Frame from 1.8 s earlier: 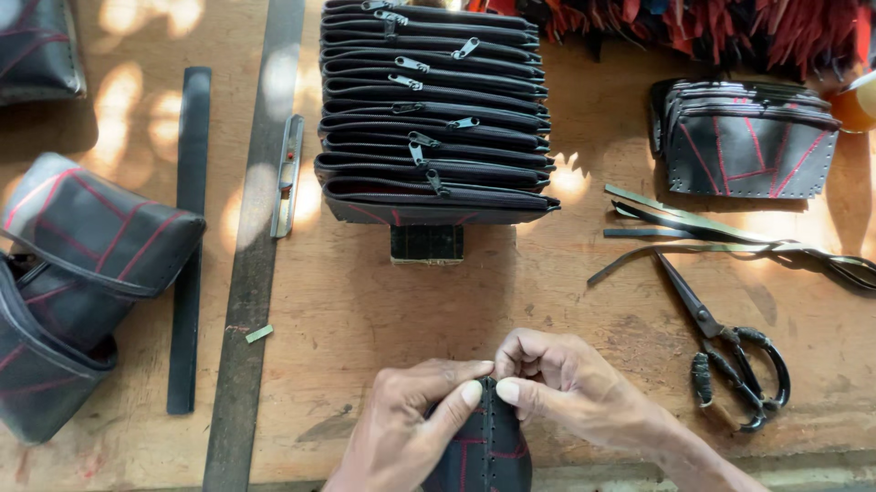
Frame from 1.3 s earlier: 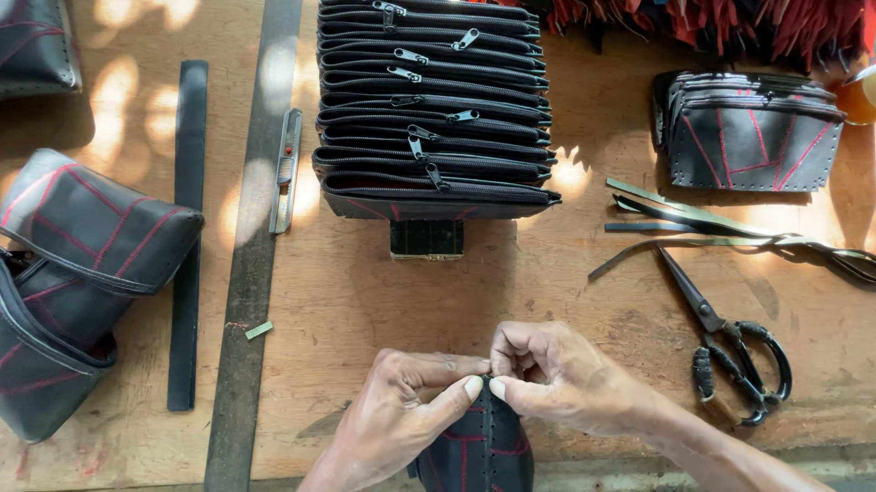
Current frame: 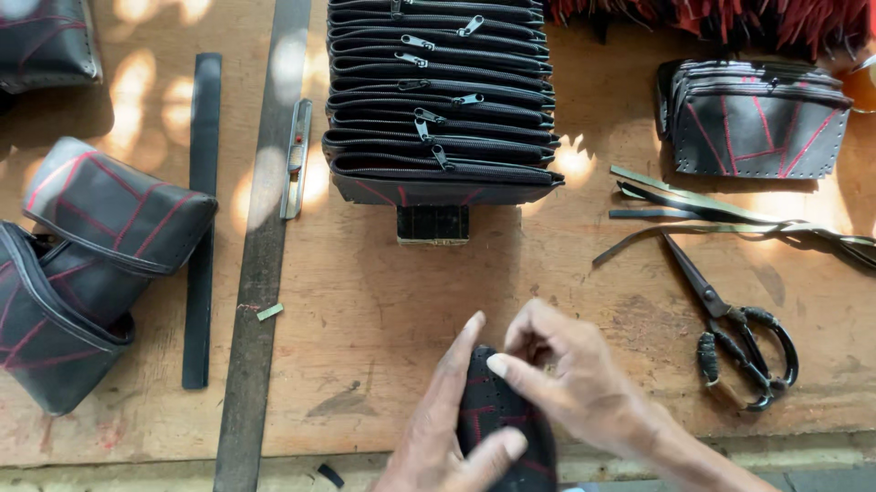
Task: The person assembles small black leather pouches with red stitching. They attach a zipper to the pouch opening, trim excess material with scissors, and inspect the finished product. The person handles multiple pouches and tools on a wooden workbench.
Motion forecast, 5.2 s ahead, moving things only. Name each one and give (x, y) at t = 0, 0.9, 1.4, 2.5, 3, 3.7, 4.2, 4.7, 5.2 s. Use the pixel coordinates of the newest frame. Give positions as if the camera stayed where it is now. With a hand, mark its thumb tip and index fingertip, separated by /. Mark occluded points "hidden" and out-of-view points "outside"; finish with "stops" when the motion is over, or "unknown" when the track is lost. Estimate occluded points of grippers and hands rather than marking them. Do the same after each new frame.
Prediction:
black leather pouch with red stitching: (504, 424) (504, 323) (499, 277) (505, 288) (505, 294) (505, 298) (497, 292) (503, 310) (500, 298)
left hand: (507, 433)/(470, 328) (525, 339)/(472, 270) (489, 330)/(497, 287) (521, 366)/(487, 286) (516, 373)/(488, 293) (503, 380)/(475, 313) (491, 352)/(466, 293) (506, 393)/(471, 327) (508, 374)/(471, 321)
right hand: (496, 367)/(513, 358) (508, 386)/(545, 261) (515, 354)/(530, 256) (547, 362)/(542, 323) (541, 373)/(537, 333) (532, 383)/(533, 354) (537, 353)/(531, 330) (536, 391)/(543, 374) (528, 373)/(531, 359)

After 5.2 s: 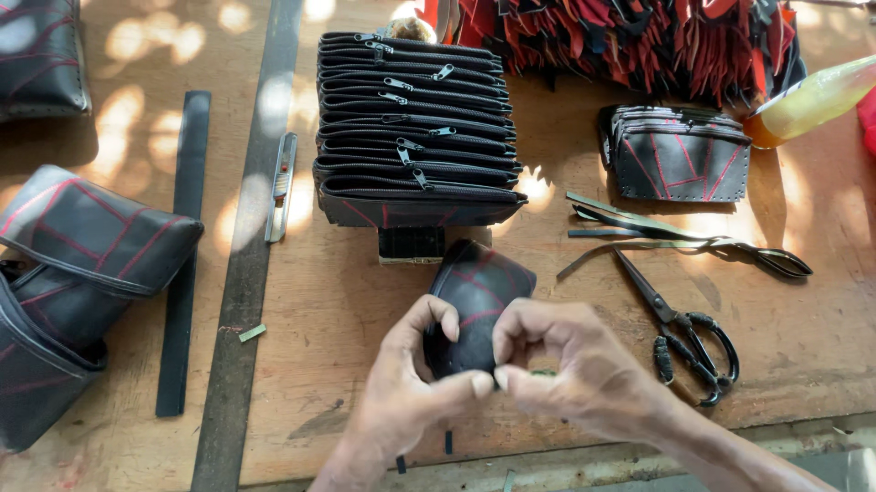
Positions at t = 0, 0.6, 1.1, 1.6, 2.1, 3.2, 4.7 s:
black leather pouch with red stitching: (475, 309) (473, 301) (471, 295) (472, 295) (471, 297) (471, 300) (454, 312)
left hand: (486, 381)/(448, 333) (478, 363)/(457, 300) (477, 360)/(455, 301) (487, 349)/(460, 301) (475, 358)/(460, 299) (482, 358)/(459, 303) (436, 370)/(409, 318)
right hand: (504, 380)/(506, 367) (510, 363)/(512, 338) (502, 361)/(504, 338) (504, 348)/(510, 333) (512, 351)/(509, 330) (511, 354)/(510, 327) (463, 393)/(461, 333)

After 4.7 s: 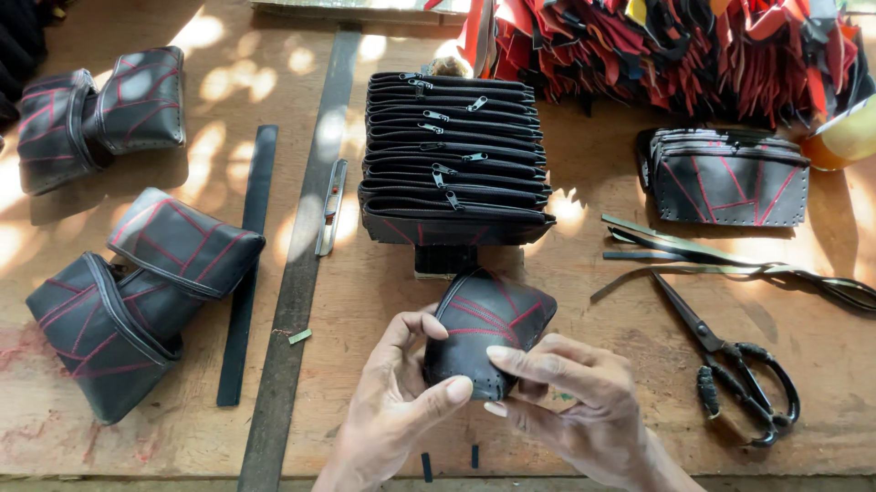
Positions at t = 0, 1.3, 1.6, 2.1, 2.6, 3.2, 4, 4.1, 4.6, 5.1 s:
black leather pouch with red stitching: (486, 331) (481, 332) (480, 334) (479, 331) (481, 336) (472, 345) (498, 345) (500, 346) (495, 346) (501, 354)
left hand: (466, 385)/(443, 335) (476, 404)/(454, 338) (472, 413)/(451, 347) (472, 403)/(455, 343) (487, 412)/(459, 351) (466, 389)/(452, 315) (494, 402)/(506, 345) (502, 407)/(512, 352) (515, 398)/(491, 319) (490, 434)/(510, 359)
right hand: (493, 411)/(492, 352) (509, 403)/(500, 372) (505, 416)/(495, 381) (518, 398)/(499, 363) (509, 409)/(505, 382) (501, 398)/(482, 351) (520, 407)/(514, 373) (521, 409)/(517, 375) (538, 395)/(511, 363) (526, 422)/(516, 387)

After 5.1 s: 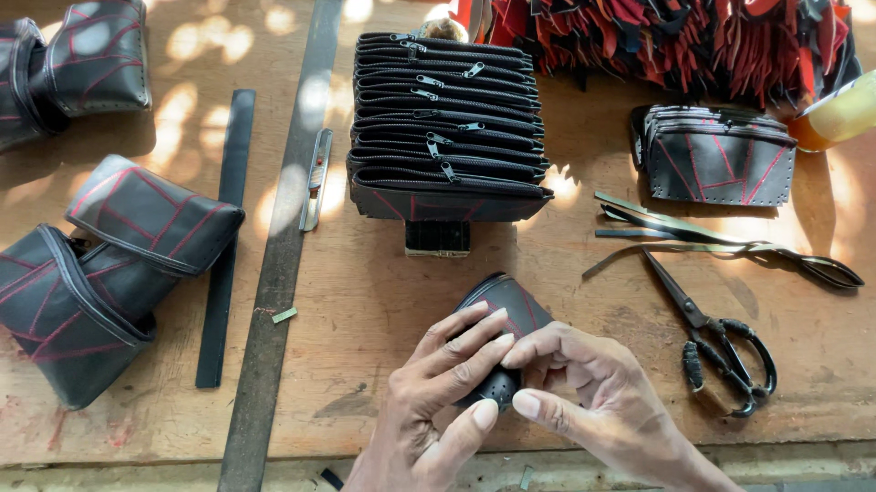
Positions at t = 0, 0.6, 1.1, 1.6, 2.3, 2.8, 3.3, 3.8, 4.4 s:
black leather pouch with red stitching: (501, 332) (517, 340) (551, 365) (611, 327) (611, 327) (611, 327) (611, 327) (551, 364) (504, 326)
thin black leather strip with pale backing: hidden hidden hidden (758, 218) (795, 279) (683, 342) (607, 385) (617, 349) (617, 368)
bunch of thin leather strips: (723, 245) (723, 245) (723, 245) (723, 245) (674, 262) (626, 89) (614, 167) (596, 152) (596, 152)
left hand: (491, 413)/(510, 336) (504, 451)/(508, 349) (475, 338)/(479, 311) (594, 305)/(607, 265) (595, 244)/(600, 229) (615, 37)/(625, 68) (622, 144)/(656, 97) (504, 359)/(491, 304) (465, 381)/(456, 307)
right hand: (525, 400)/(513, 365) (510, 404)/(507, 369) (611, 286)/(587, 270) (687, 226)/(696, 208) outside/(855, 402) unknown

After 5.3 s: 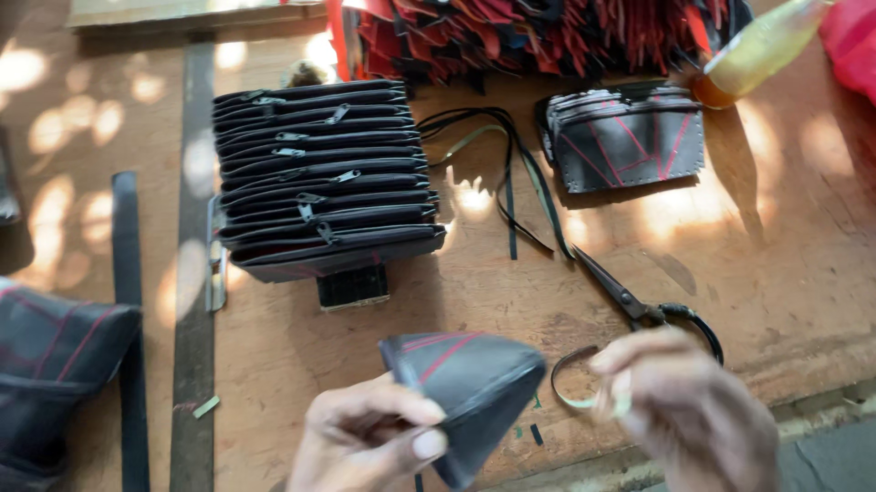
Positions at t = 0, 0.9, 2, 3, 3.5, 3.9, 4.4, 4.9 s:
black leather pouch with red stitching: (463, 396) (430, 385) (413, 382) (414, 375) (413, 380) (402, 389) (388, 399) (412, 392)
thin black leather strip with pale backing: (568, 383) (542, 403) (501, 384) (496, 369) (489, 382) (478, 395) (468, 417) (507, 386)
left hand: (433, 438)/(430, 415) (445, 425)/(449, 385) (434, 409)/(430, 377) (441, 408)/(436, 378) (444, 420)/(441, 389) (419, 432)/(429, 394) (420, 446)/(421, 396) (434, 434)/(413, 406)
right hand: (608, 405)/(604, 388) (540, 412)/(522, 389) (482, 402)/(485, 378) (479, 394)/(506, 373) (473, 408)/(495, 380) (471, 424)/(492, 390) (489, 446)/(500, 406) (532, 395)/(540, 382)

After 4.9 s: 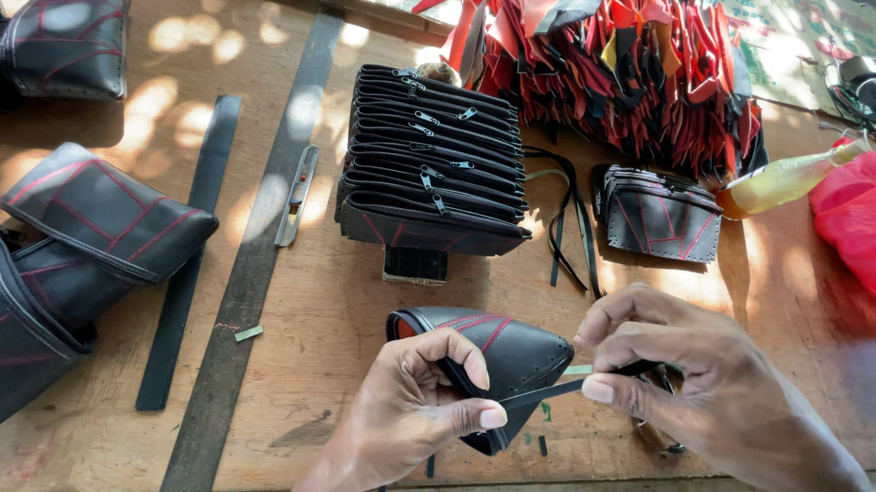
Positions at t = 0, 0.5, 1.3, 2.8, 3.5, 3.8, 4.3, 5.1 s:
black leather pouch with red stitching: (486, 369) (484, 370) (473, 376) (464, 368) (455, 340) (455, 354) (465, 341) (472, 345)
thin black leather strip with pale backing: (575, 384) (564, 371) (565, 375) (534, 369) (505, 388) (493, 405) (483, 421) (484, 422)
left hand: (498, 411)/(478, 383) (495, 411)/(471, 391) (496, 405)/(450, 396) (484, 396)/(460, 341) (428, 375)/(423, 323) (440, 447)/(424, 336) (452, 437)/(452, 377) (449, 456)/(459, 391)
right hand: (594, 398)/(598, 390) (580, 379)/(577, 374) (583, 377)/(584, 377) (517, 379)/(516, 340) (531, 376)/(533, 369) (482, 414)/(491, 407) (459, 432)/(470, 420) (484, 420)/(486, 411)

